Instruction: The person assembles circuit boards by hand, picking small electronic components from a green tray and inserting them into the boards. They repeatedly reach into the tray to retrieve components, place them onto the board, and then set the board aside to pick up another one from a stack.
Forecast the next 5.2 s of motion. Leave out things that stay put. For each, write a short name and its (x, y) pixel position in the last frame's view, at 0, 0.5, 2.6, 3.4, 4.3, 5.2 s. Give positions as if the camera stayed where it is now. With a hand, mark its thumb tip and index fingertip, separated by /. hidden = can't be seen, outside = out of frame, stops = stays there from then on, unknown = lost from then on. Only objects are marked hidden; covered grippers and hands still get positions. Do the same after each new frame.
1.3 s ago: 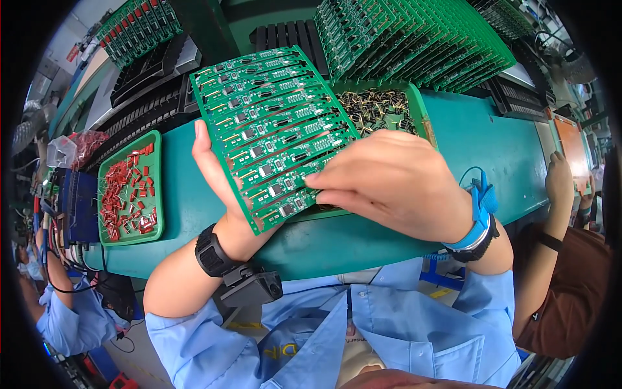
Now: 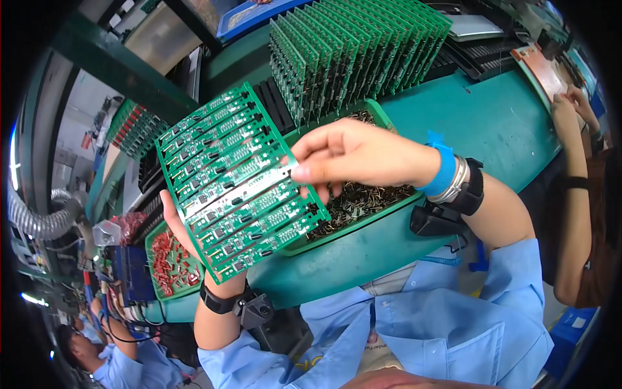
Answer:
green circuit board panel: (240, 181) (221, 161) (129, 122) hidden hidden hidden
green circuit board panel: (284, 83) (284, 83) (284, 83) (284, 83) (262, 194) (319, 201)
left hand: (160, 192)/(203, 151) (147, 186)/(147, 168) (105, 121)/(99, 111) (108, 131)/(108, 117) (231, 235)/(218, 213) (253, 204)/(277, 157)
right hand: (295, 173)/(286, 168) (284, 195)/(284, 189) (350, 193)/(350, 186) (318, 170)/(312, 164) (289, 126)/(278, 131) (326, 137)/(321, 129)

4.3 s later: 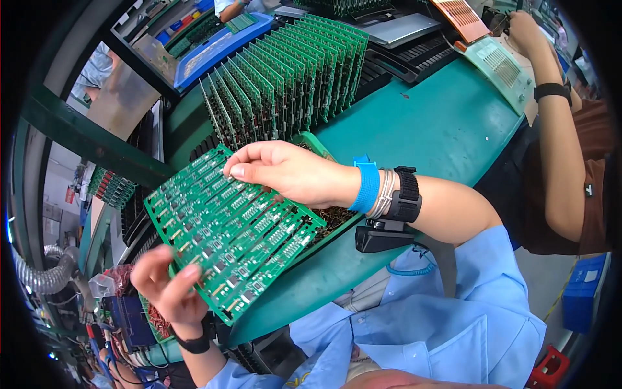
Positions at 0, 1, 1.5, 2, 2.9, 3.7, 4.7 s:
green circuit board panel: (231, 231) (282, 230) hidden hidden (289, 242) (293, 238) (297, 197)
left hand: (199, 270)/(183, 254) (219, 242)/(234, 199) unknown
right hand: (234, 172)/(229, 177) (265, 177)/(258, 171) (266, 185)/(260, 177) (268, 184)/(261, 178) (270, 187)/(263, 182) (262, 190)/(259, 182) (317, 185)/(300, 170)

